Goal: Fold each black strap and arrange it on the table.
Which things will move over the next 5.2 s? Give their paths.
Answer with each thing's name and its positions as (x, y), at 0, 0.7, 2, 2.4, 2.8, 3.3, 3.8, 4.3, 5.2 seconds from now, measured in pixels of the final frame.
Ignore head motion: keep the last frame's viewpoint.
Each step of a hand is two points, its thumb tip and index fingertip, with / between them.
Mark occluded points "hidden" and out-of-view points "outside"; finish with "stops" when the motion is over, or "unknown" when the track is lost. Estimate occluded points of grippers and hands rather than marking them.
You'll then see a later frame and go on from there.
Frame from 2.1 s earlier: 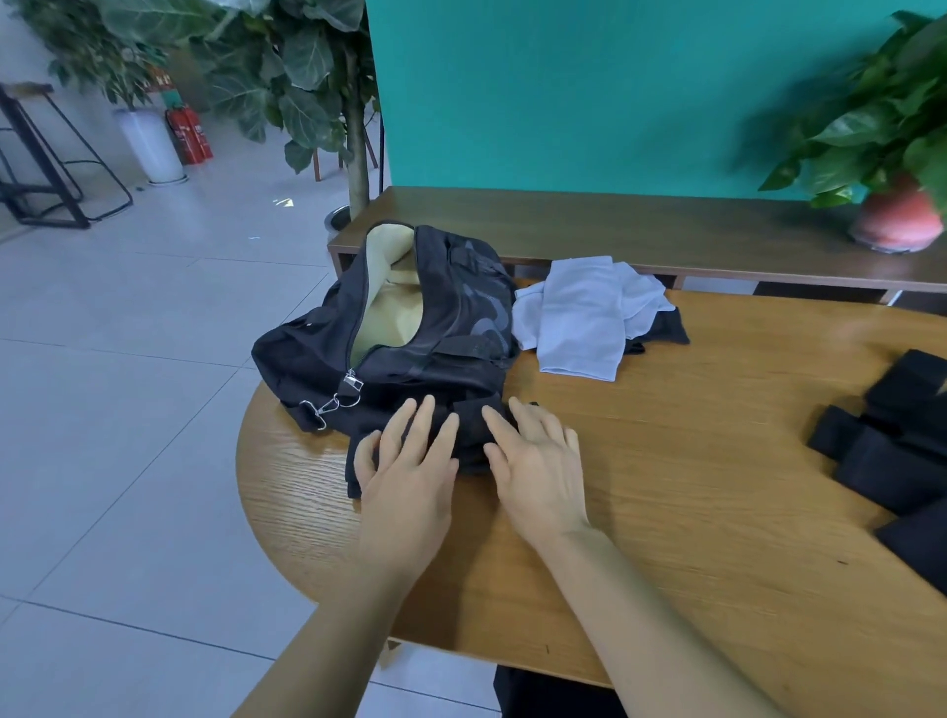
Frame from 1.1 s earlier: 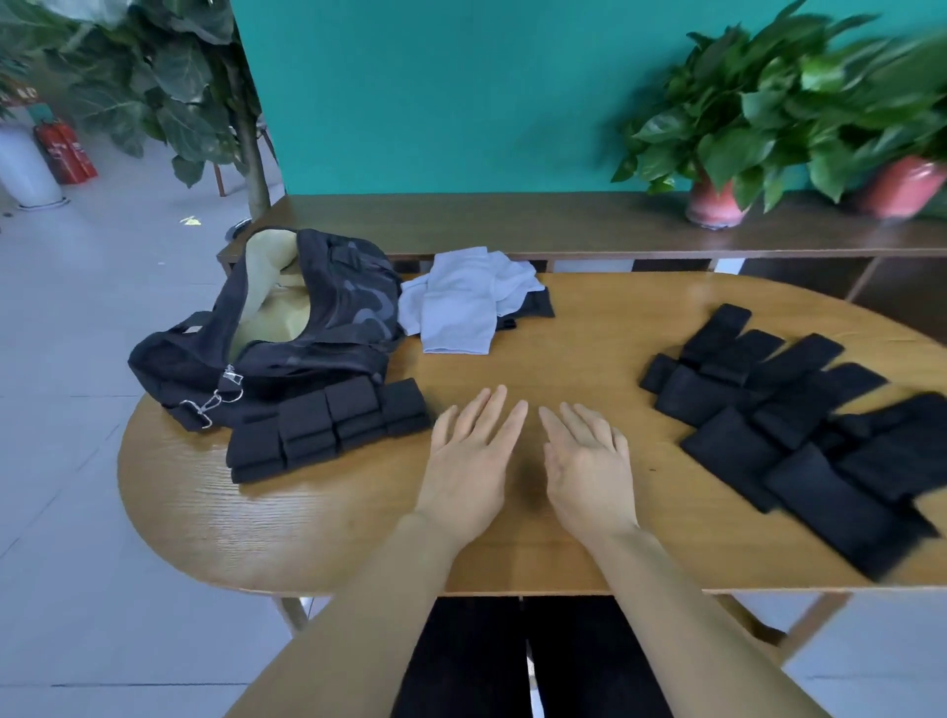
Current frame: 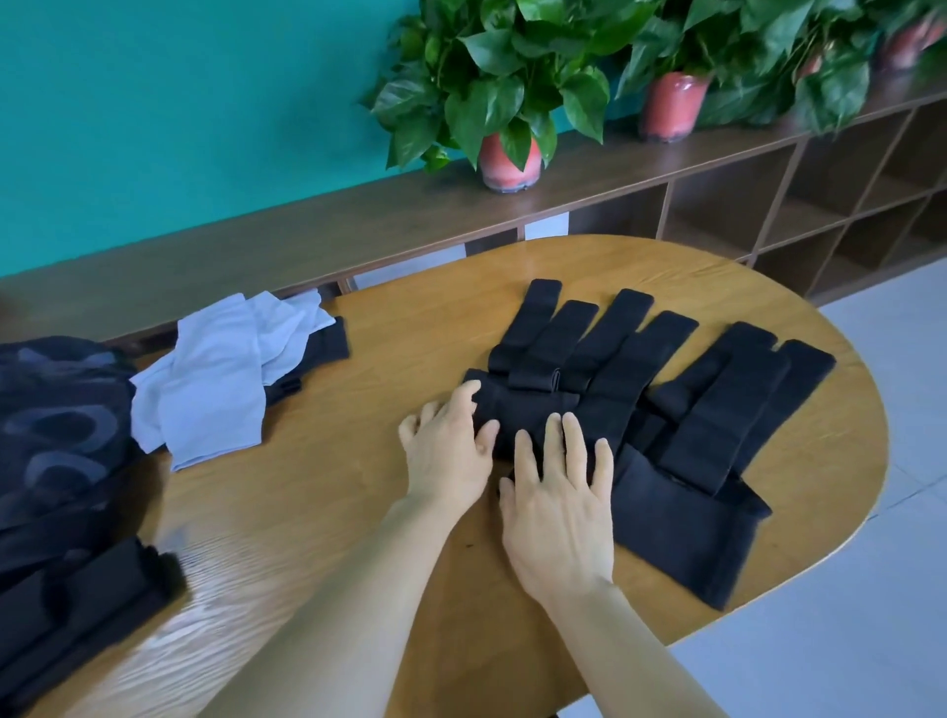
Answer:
black wrap strap: (528, 394) (431, 496) (323, 664) (333, 637) (330, 649) (325, 665) (321, 683) (337, 656) (317, 688)
black wrap strap: (513, 348) (513, 348) (513, 348) (513, 348) (451, 427) (447, 429) stops
left hand: (485, 412)/(472, 373) (377, 513)/(367, 472) (316, 704)/(328, 624) (323, 690)/(334, 610) unknown
right hand: (513, 477)/(536, 442) (520, 485)/(539, 454) (476, 467)/(481, 433) (411, 388)/(419, 386) (382, 374)/(400, 389) unknown

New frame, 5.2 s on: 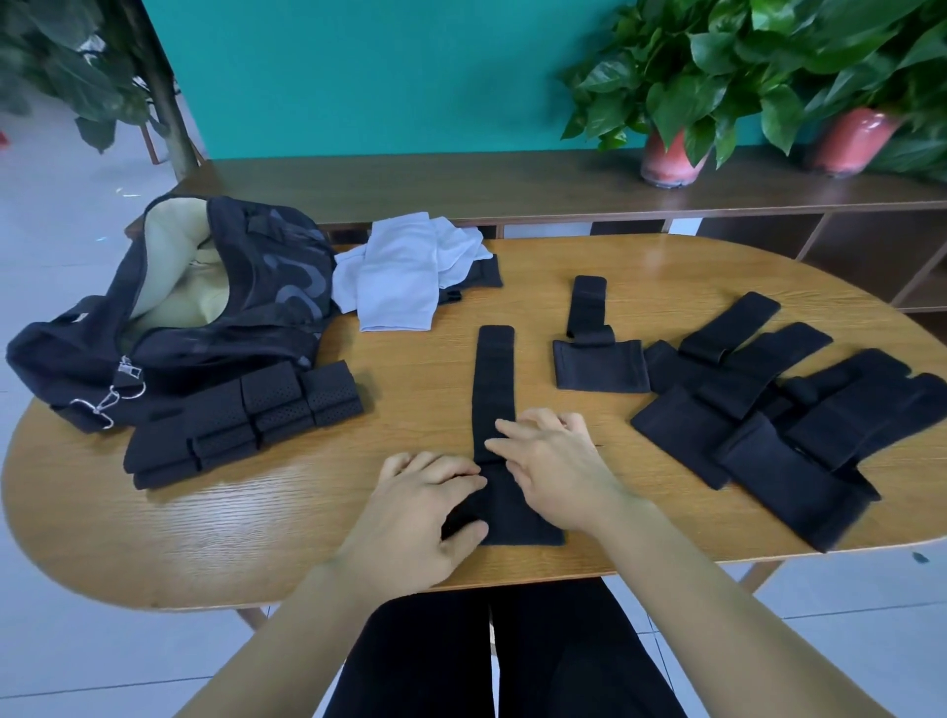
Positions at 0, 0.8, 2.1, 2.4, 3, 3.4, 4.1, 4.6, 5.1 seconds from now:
black wrap strap: (500, 481) (500, 480) (495, 425) (489, 428) (501, 470) (506, 440) (504, 421) (493, 441) (497, 454)
left hand: (488, 521)/(489, 481) (475, 499)/(487, 482) (484, 443)/(475, 425) (487, 473)/(483, 448) (492, 475)/(484, 484) (480, 451)/(480, 441) (475, 422)/(451, 386) (466, 459)/(475, 435) (464, 474)/(470, 446)
right hand: (505, 447)/(482, 435) (537, 536)/(509, 464) (514, 432)/(551, 415) (509, 454)/(499, 434) (518, 484)/(510, 461) (524, 451)/(521, 442) (530, 421)/(554, 384) (511, 452)/(503, 426) (490, 388)/(511, 375)

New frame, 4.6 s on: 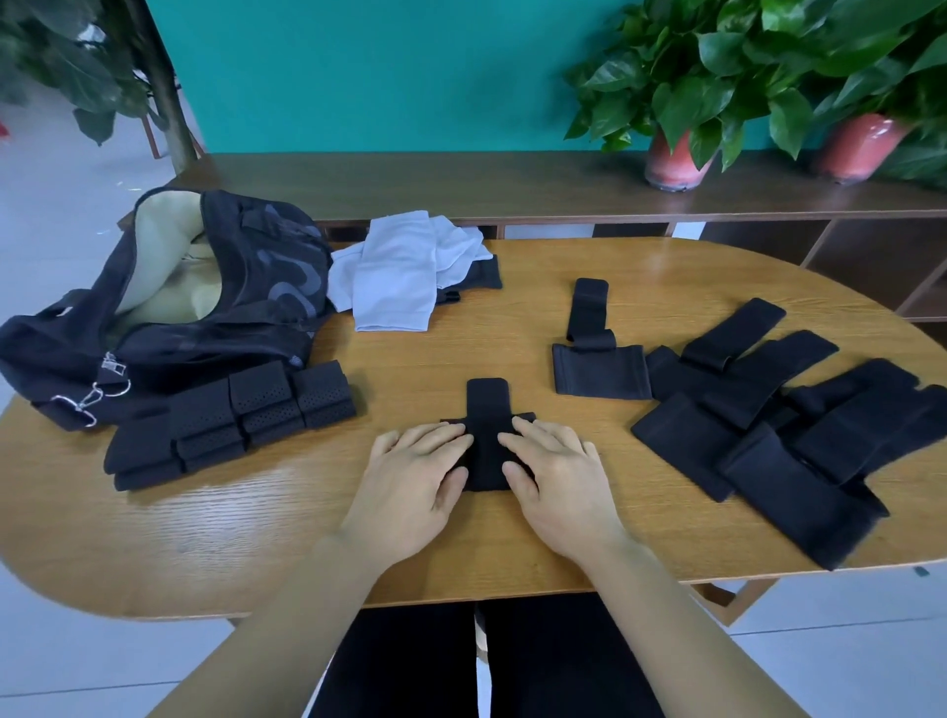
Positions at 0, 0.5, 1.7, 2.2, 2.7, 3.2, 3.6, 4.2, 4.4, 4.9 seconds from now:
black wrap strap: (488, 447) (492, 460) (481, 465) (458, 464) (256, 500) (217, 498) (214, 508) stops
black wrap strap: (598, 358) (598, 358) (598, 358) (598, 358) (598, 358) (598, 358) (598, 358) (598, 358) (596, 357) (543, 402)
left hand: (460, 465)/(470, 441) (457, 481)/(465, 452) (458, 483)/(469, 442) (434, 501)/(439, 478) (220, 541)/(229, 528) (174, 537)/(189, 526) (385, 483)/(397, 460) (599, 405)/(617, 360) (608, 396)/(603, 364) (533, 439)/(550, 413)
right hand: (507, 459)/(500, 431) (486, 392)/(508, 379) (514, 494)/(485, 464) (474, 489)/(466, 450) (269, 545)/(270, 509) (224, 526)/(228, 492) (420, 469)/(412, 451) (645, 441)/(647, 408) (654, 417)/(661, 406) (648, 422)/(637, 407)

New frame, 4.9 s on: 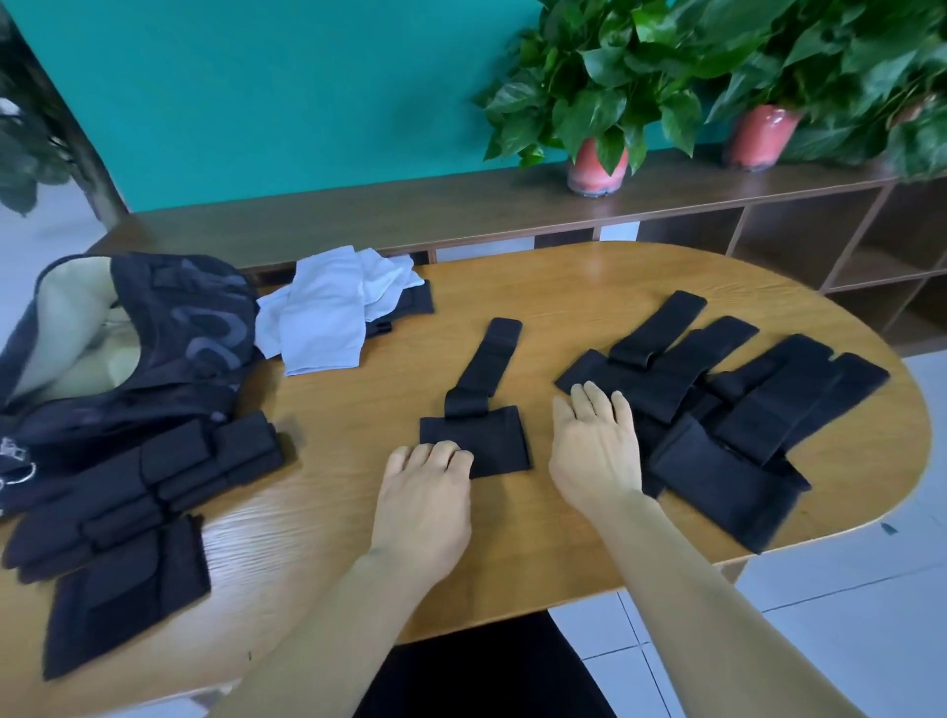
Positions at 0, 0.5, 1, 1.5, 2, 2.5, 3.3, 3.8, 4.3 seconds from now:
black wrap strap: (473, 423) (422, 461) (441, 471) (444, 470) (443, 478) (440, 464) (433, 436) (427, 441) (424, 480)
left hand: (459, 465)/(477, 435) (407, 565)/(430, 525) (412, 570)/(437, 527) (414, 523)/(427, 461) (394, 493)/(415, 479) (415, 493)/(412, 476) (406, 453)/(372, 415) (410, 455)/(417, 414) (425, 518)/(422, 450)
right hand: (575, 429)/(568, 415) (447, 478)/(421, 454) (448, 419)/(413, 393) (469, 398)/(431, 381) (467, 524)/(434, 455) (461, 474)/(448, 465) (454, 443)/(483, 399) (435, 444)/(423, 412) (422, 499)/(423, 448)

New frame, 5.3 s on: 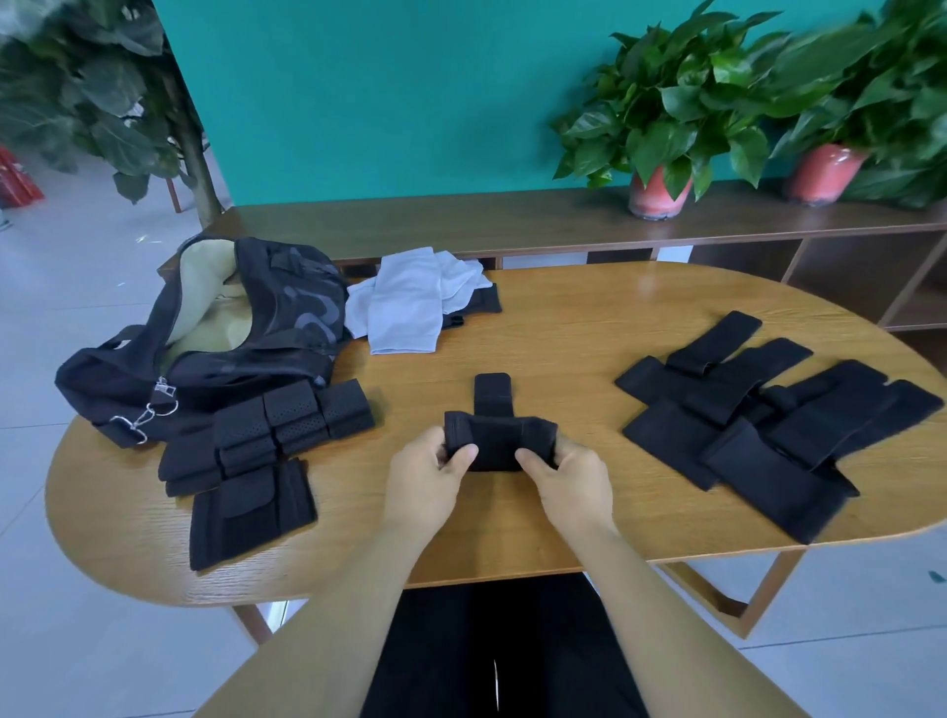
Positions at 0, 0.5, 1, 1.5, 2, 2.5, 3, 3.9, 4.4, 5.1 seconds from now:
black wrap strap: (499, 438) (493, 434) (486, 436) (486, 438) (493, 442) (482, 447) (486, 441) (359, 469) stops
left hand: (472, 446)/(463, 455) (469, 435)/(449, 455) (467, 436)/(472, 399) (471, 454)/(477, 415) (467, 448)/(475, 406) (478, 453)/(465, 418) (473, 454)/(470, 414) (338, 509)/(339, 494) (329, 508)/(332, 488) (572, 422)/(586, 385)
right hand: (521, 446)/(524, 451) (519, 434)/(542, 421) (505, 443)/(506, 412) (495, 416)/(487, 392) (485, 385)/(473, 377) (500, 427)/(482, 429) (508, 453)/(490, 456) (367, 475)/(357, 447) (359, 476)/(351, 447) (605, 427)/(599, 419)

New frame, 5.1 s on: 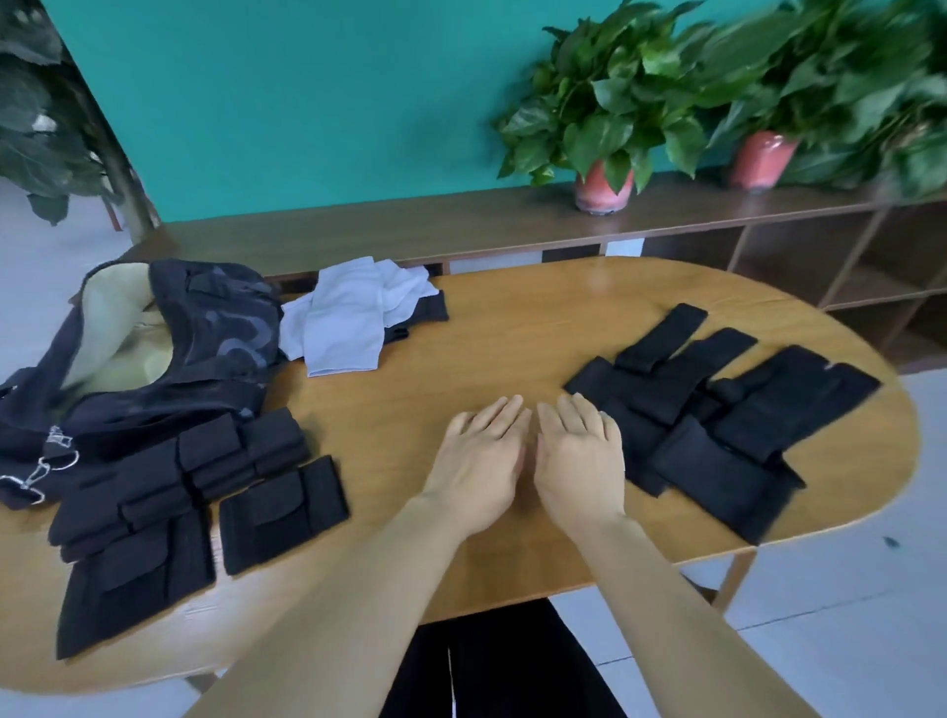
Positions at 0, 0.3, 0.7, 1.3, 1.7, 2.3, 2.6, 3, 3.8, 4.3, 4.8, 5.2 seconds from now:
black wrap strap: (621, 373) (621, 373) (592, 376) (509, 416) (492, 449) (494, 464) (497, 477) (484, 480) (471, 484) (459, 439) (458, 444) (455, 446)
left hand: (515, 437)/(529, 396) (582, 404)/(594, 366) (592, 408)/(581, 392) (491, 463)/(513, 429) (466, 478)/(477, 473) (479, 480)/(481, 469) (491, 510)/(479, 483) (478, 528)/(476, 480) (430, 488)/(446, 497) (434, 459)/(418, 461) (441, 462)/(442, 432) (452, 471)/(463, 440)
right hand: (549, 439)/(547, 429) (607, 460)/(626, 428) (604, 440)/(611, 428) (600, 438)/(610, 407) (537, 448)/(530, 426) (493, 413)/(467, 395) (499, 401)/(467, 388) (522, 473)/(487, 467) (499, 525)/(474, 484) (478, 447)/(491, 443) (480, 441)/(505, 406) (457, 473)/(449, 428)

